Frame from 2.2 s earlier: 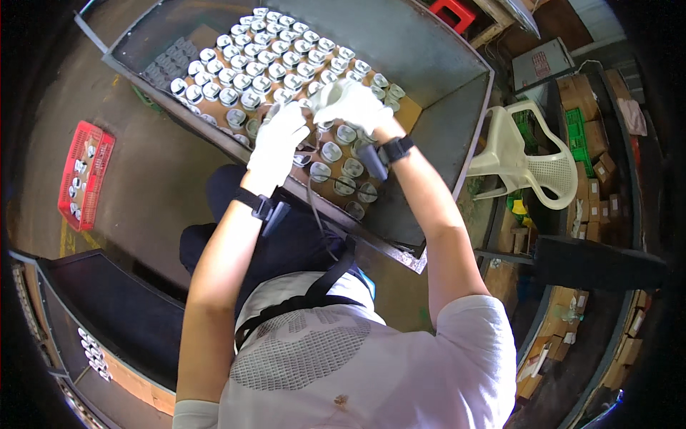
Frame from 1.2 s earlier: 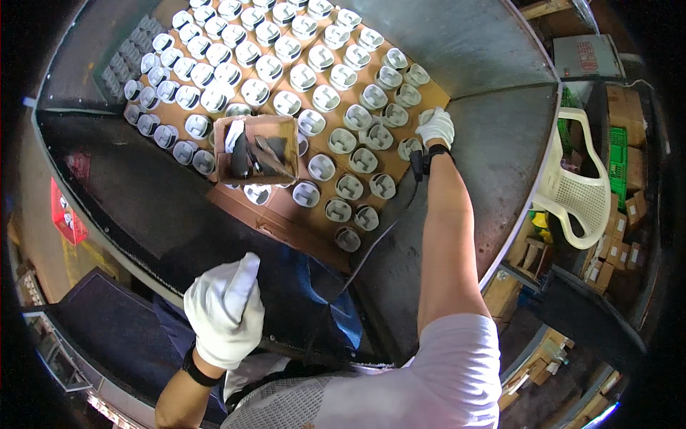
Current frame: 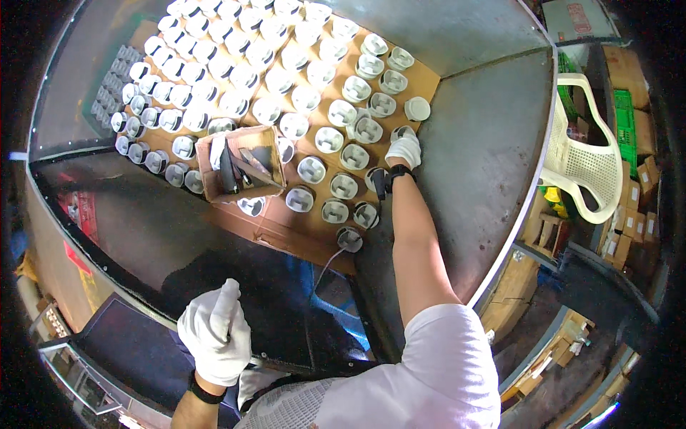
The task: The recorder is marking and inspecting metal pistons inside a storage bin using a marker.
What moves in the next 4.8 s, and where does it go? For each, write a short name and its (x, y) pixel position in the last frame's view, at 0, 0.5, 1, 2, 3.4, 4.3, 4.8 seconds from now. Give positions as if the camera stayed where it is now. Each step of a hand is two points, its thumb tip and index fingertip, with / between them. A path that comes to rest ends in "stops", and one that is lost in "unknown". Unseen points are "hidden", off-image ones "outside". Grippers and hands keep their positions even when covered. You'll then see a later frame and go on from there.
metal piston: (402, 136) (397, 109) (289, 128) (223, 283) (238, 292) (227, 259) (403, 121)
left hand: (233, 309)/(236, 285) (238, 304)/(240, 286) (241, 289)/(239, 271) (270, 289)/(240, 248) (273, 303)/(254, 253) (260, 289)/(230, 236) (238, 290)/(226, 268)
right hand: (397, 136)/(404, 135) (404, 112)/(399, 110) (309, 138)/(302, 118) (267, 269)/(261, 244) (284, 243)/(267, 223) (269, 239)/(265, 223) (415, 120)/(419, 121)

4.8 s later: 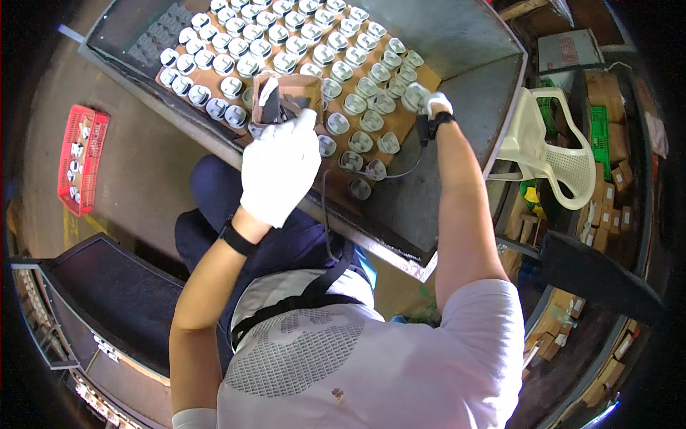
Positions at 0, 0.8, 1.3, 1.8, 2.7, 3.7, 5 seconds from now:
metal piston: (416, 98) (404, 124) stops
metal piston: (350, 162) (350, 162) (350, 162) (351, 165) (350, 96) (325, 114) (326, 121)
left hand: (308, 138)/(307, 116) (301, 158)/(310, 127) (304, 151)/(312, 128) (305, 147)/(308, 129) (312, 120)/(313, 98) (349, 146)/(336, 108) (346, 148)/(336, 98)
right hand: (424, 100)/(426, 103) (401, 142)/(405, 141) (376, 120)/(381, 131) (346, 169)/(346, 170) (375, 107)/(368, 90) (347, 125)/(341, 115) (374, 91)/(357, 88)

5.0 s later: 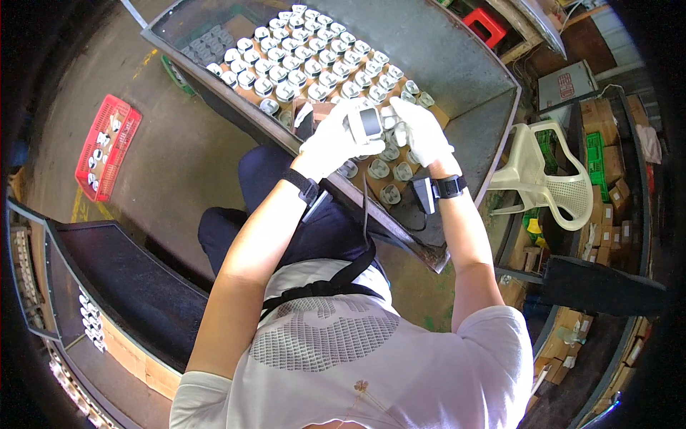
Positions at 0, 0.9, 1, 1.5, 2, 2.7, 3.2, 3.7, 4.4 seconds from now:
metal piston: (366, 123) (379, 130) (387, 143) (360, 191) (360, 191) (360, 191) (360, 191) hidden hidden
metal piston: (378, 168) (378, 168) (378, 168) (378, 168) (378, 168) (380, 151) (388, 96) (369, 111) (365, 116)
left hand: (377, 150)/(372, 111) (356, 124)/(356, 99) (332, 122)/(334, 109) (329, 128)/(328, 115) (329, 129)/(328, 117) (329, 130)/(327, 124) (335, 128)/(336, 117) (374, 136)/(373, 108) (371, 132)/(375, 109)
right hand: (399, 107)/(386, 107) (389, 130)/(387, 134) (391, 148)/(394, 154) (369, 206)/(372, 206) (368, 186)/(372, 187) (381, 151)/(377, 154) (392, 115)/(392, 101) (382, 128)/(377, 112) (382, 129)/(379, 111)

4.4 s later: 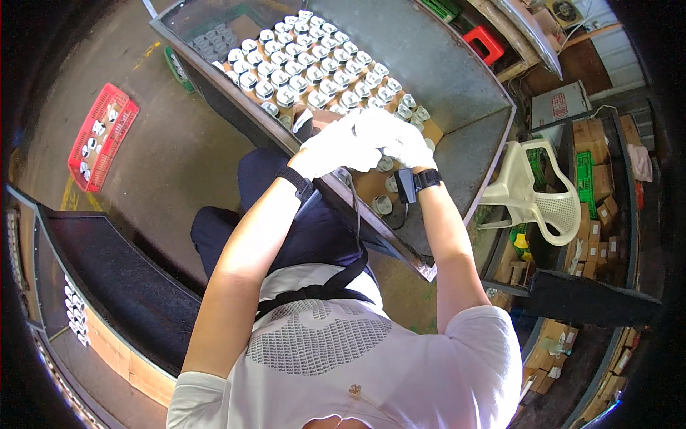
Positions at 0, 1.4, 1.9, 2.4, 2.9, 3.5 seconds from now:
metal piston: (368, 127) (369, 127) (362, 120) (349, 109) (339, 104) (322, 89)
left hand: (373, 142)/(378, 121) (374, 155)/(370, 111) (371, 145)/(352, 99) (354, 130)/(355, 123) (348, 123)/(356, 115) (335, 113)/(342, 103)
right hand: (381, 140)/(379, 123) (393, 115)/(383, 107) (397, 119)/(385, 115) (391, 126)/(379, 120) (382, 134)/(375, 126) (386, 141)/(376, 132)

